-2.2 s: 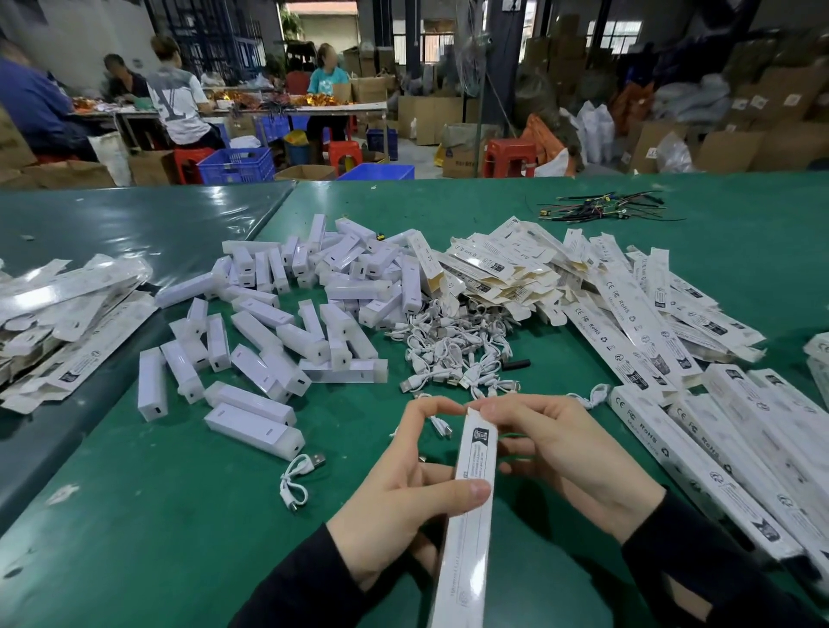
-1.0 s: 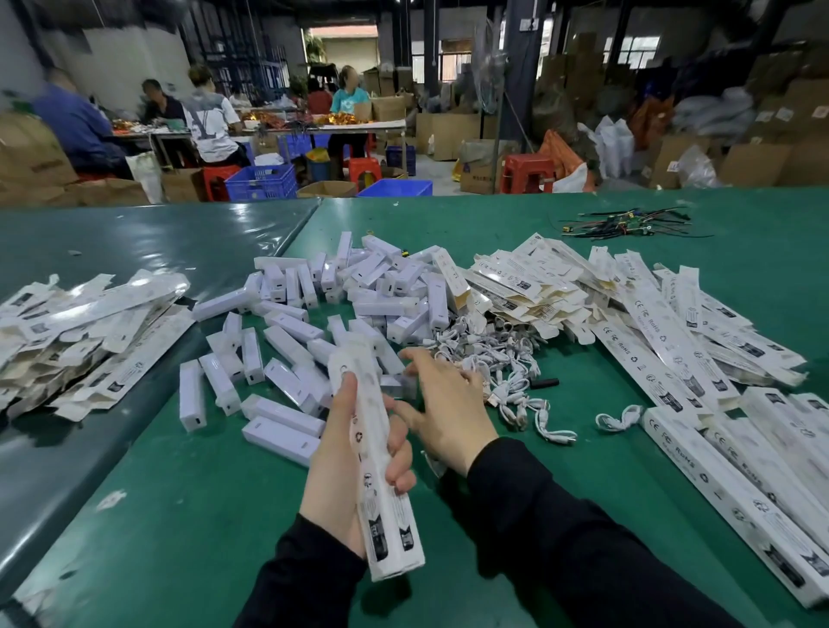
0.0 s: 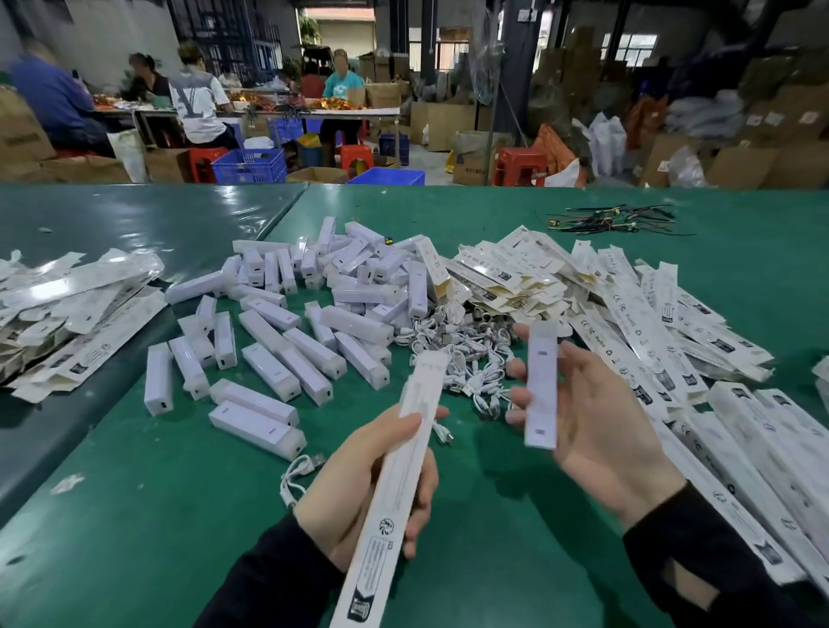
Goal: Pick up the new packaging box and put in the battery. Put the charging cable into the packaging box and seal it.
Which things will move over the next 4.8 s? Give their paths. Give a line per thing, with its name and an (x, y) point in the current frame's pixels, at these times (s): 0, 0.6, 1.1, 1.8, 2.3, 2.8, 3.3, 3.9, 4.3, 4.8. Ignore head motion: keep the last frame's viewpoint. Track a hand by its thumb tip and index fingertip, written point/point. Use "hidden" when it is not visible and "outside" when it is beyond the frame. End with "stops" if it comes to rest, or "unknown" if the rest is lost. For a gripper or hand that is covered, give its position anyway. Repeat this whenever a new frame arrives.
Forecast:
long white printed packaging box: (392, 492) (417, 516) (417, 514) (423, 514) (395, 507) (369, 485) (371, 498) (386, 507) (386, 519) (400, 522)
white rectangular battery: (541, 385) (543, 404) (528, 387) (499, 387) hidden hidden hidden hidden hidden hidden
coiled white charging cable: (440, 431) (440, 431) (440, 431) (440, 431) (440, 431) (407, 438) (416, 441) (477, 397) (466, 408) hidden
left hand: (431, 420)/(455, 409) (475, 471)/(489, 417) (475, 475)/(487, 426) (475, 489)/(476, 434) (445, 441)/(436, 393) (393, 408)/(366, 402) (418, 434)/(395, 411) (455, 428)/(450, 431) (440, 446)/(463, 490) (469, 457)/(503, 442)
right hand: (558, 335)/(508, 326) (548, 344)/(552, 356) (515, 365)/(535, 356) (476, 382)/(474, 378) (494, 365)/(466, 397) (415, 453)/(430, 453) (403, 476)/(419, 406) (482, 393)/(480, 382) (473, 425)/(470, 407) (469, 422)/(453, 429)

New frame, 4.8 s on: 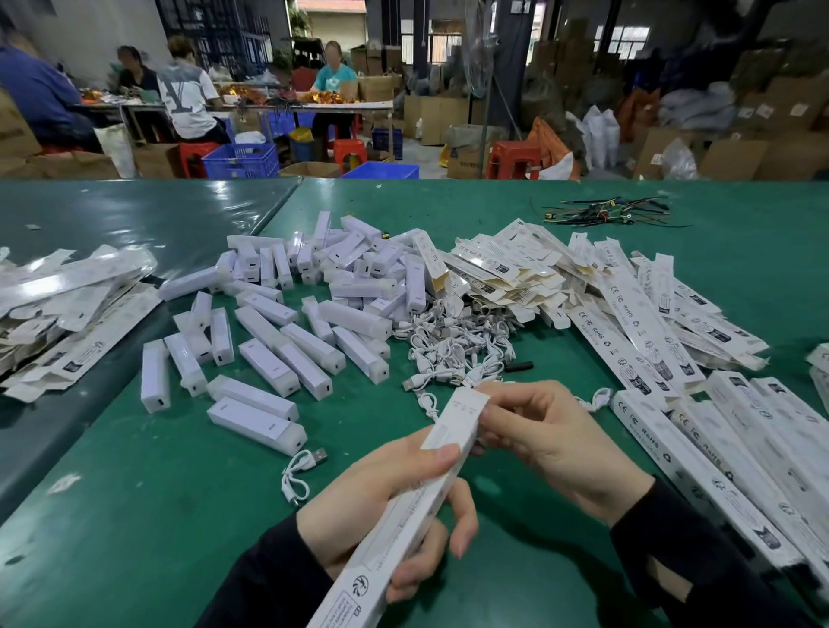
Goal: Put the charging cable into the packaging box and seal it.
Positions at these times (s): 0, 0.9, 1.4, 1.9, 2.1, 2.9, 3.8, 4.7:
long white printed packaging box: (404, 515) (412, 502) (412, 493) (406, 497) (404, 498) (429, 501) (425, 510) (440, 518)
left hand: (473, 449)/(505, 433) (458, 439)/(456, 407) (452, 429)/(457, 405) (445, 422)/(452, 417) (441, 418)/(451, 417) (441, 419)/(442, 418) (465, 451)/(481, 405) (476, 449)/(474, 422)
right hand: (472, 414)/(455, 422) (464, 403)/(446, 422) (452, 425)/(478, 406) (450, 412)/(454, 409) (457, 416)/(455, 400) (449, 409)/(445, 414) (461, 418)/(450, 412) (455, 405)/(424, 404)

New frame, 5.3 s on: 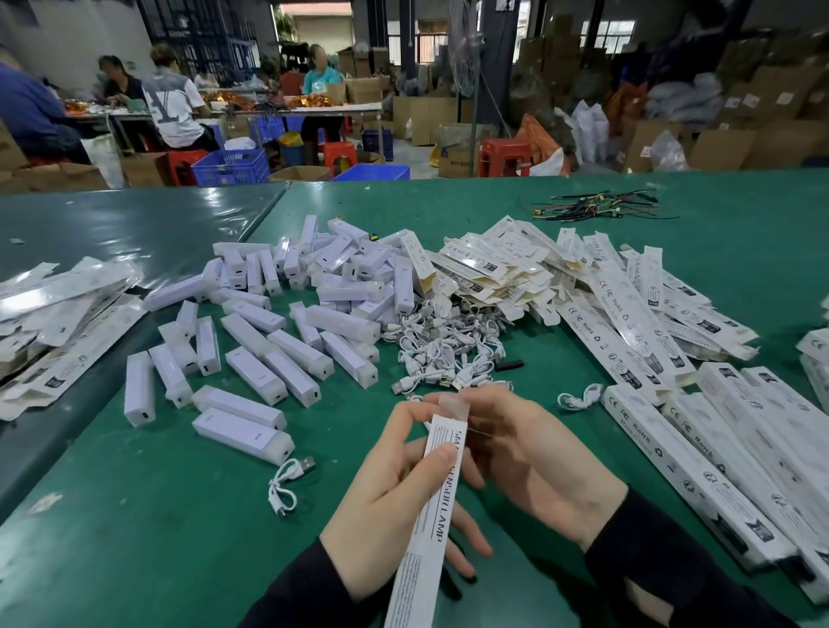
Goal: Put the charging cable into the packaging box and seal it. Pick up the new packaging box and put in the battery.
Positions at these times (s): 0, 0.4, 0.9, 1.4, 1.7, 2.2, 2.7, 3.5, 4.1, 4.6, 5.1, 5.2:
long white printed packaging box: (429, 521) (418, 522) (384, 516) (461, 400) (686, 443) (631, 464) stops
long white printed packaging box: hidden hidden hidden hidden hidden hidden hidden (493, 284) (496, 319) (523, 341) (394, 397) (382, 419)
flat white packaging box: hidden hidden hidden hidden hidden hidden hidden (461, 276) (474, 303) stops
left hand: (452, 447)/(451, 427) (451, 447)/(433, 426) (405, 409)/(402, 393) (354, 386)/(366, 371) (345, 384)/(361, 382) (313, 392)/(327, 389) (315, 396)/(328, 390) (335, 401)/(349, 399) (355, 411)/(363, 406) (368, 416)/(376, 411) (358, 370)/(400, 361) (368, 373)/(399, 362)
right hand: (446, 399)/(416, 418) (439, 409)/(416, 421) (426, 415)/(406, 373) (476, 401)/(467, 349) (693, 427)/(682, 375) (628, 476)/(659, 471) (505, 342)/(489, 303) (485, 317)/(477, 293) (546, 400)/(536, 405) (513, 375)/(538, 317) (427, 469)/(388, 406) (411, 490)/(368, 432)

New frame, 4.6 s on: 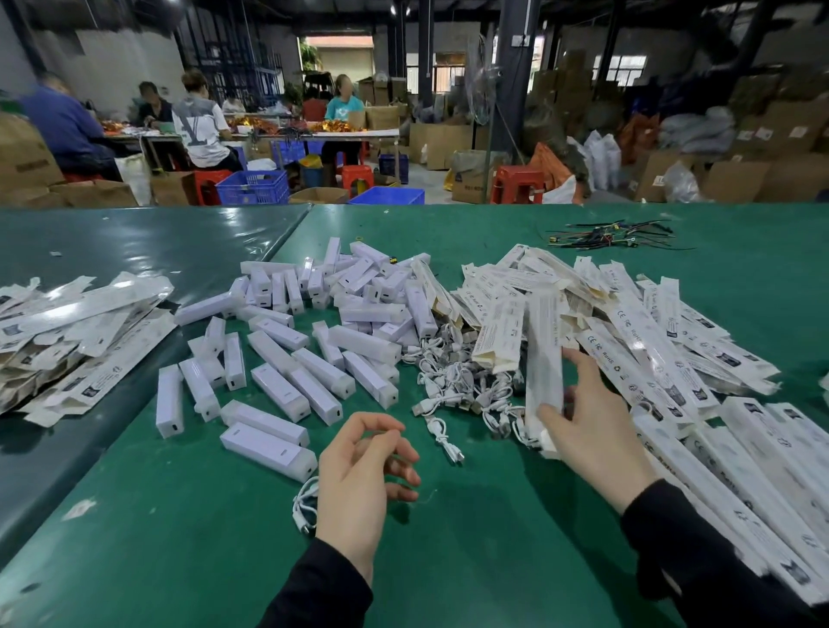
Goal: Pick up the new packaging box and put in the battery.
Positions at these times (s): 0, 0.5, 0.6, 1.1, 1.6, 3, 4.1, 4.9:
long white printed packaging box: (544, 369) (423, 421) (412, 442) (457, 498) (478, 518) (473, 544) (397, 546) (399, 435)
left hand: (392, 438)/(401, 434) (392, 394)/(426, 385) (402, 397)/(425, 386) (476, 484)/(454, 420) (482, 493)/(447, 391) (499, 504)/(490, 456) (458, 473)/(472, 431) (375, 400)/(396, 401)
right hand: (533, 402)/(558, 346) (454, 494)/(414, 429) (437, 514)/(394, 454) (469, 418)/(462, 389) (468, 440)/(476, 403) (479, 429)/(453, 428) (475, 451)/(452, 421) (435, 491)/(425, 489)

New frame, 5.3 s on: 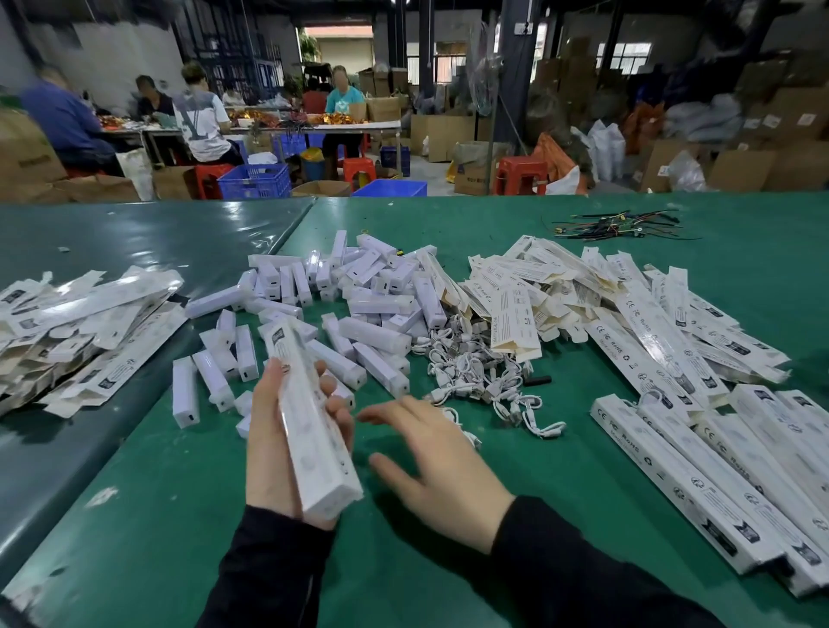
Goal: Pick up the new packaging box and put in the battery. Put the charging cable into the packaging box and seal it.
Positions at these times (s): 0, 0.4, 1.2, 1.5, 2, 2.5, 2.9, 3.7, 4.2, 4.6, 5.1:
long white printed packaging box: (310, 417) (288, 419) (408, 452) (419, 473) (410, 481) (438, 489) (459, 519) (447, 518) (421, 488) (404, 481) (416, 494)
white rectangular battery: (245, 427) (329, 427) (526, 425) (500, 428) (478, 437) (564, 378) (582, 368) hidden hidden hidden hidden
coiled white charging cable: (460, 427) (460, 427) (460, 427) (460, 427) (460, 427) (460, 427) (460, 427) (460, 427) (460, 427) (489, 435) (491, 438)
left hand: (277, 358)/(324, 362) (236, 363)/(298, 363) (410, 392)/(432, 415) (482, 439)/(457, 437) (447, 455)/(455, 435) (487, 437)/(475, 436) (514, 483)/(502, 460) (500, 466)/(499, 464) (424, 396)/(468, 420) (406, 390)/(435, 415) (473, 462)/(455, 431)
right hand: (373, 453)/(358, 414) (300, 469)/(287, 443) (552, 380)/(529, 360) (532, 387)/(515, 366) (490, 459)/(489, 416) (523, 402)/(539, 370) (558, 370)/(606, 316) (504, 405)/(495, 396) (488, 451)/(492, 427) (505, 430)/(495, 423) (486, 431)/(479, 423)

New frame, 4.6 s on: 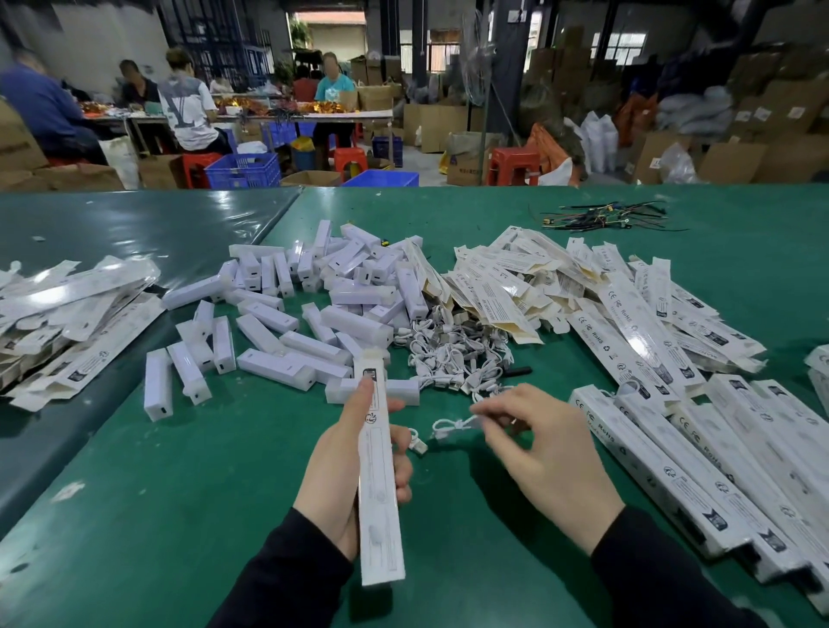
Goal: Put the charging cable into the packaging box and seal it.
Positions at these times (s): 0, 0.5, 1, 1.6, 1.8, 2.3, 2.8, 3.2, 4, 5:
long white printed packaging box: (377, 473) (389, 486) (393, 497) (396, 496) (395, 492) (387, 485) (421, 520) (423, 526) stops
coiled white charging cable: (456, 426) (451, 429) (440, 445) (433, 453) (438, 445) (430, 415) (486, 372) (479, 412) (475, 424) (464, 413)
left hand: (378, 381)/(412, 406) (445, 454)/(431, 423) (450, 462)/(445, 443) (451, 458)/(451, 446) (445, 447)/(446, 442) (435, 420)/(450, 421) (494, 512)/(479, 500) (500, 520)/(483, 508) (489, 479)/(495, 499) (489, 478)/(494, 493)
right hand: (482, 421)/(471, 414) (461, 422)/(453, 414) (417, 492)/(421, 406) (398, 506)/(415, 413) (410, 480)/(417, 408) (446, 442)/(442, 415) (517, 376)/(503, 343) (480, 418)/(464, 385) (486, 411)/(467, 409) (479, 426)/(475, 423)

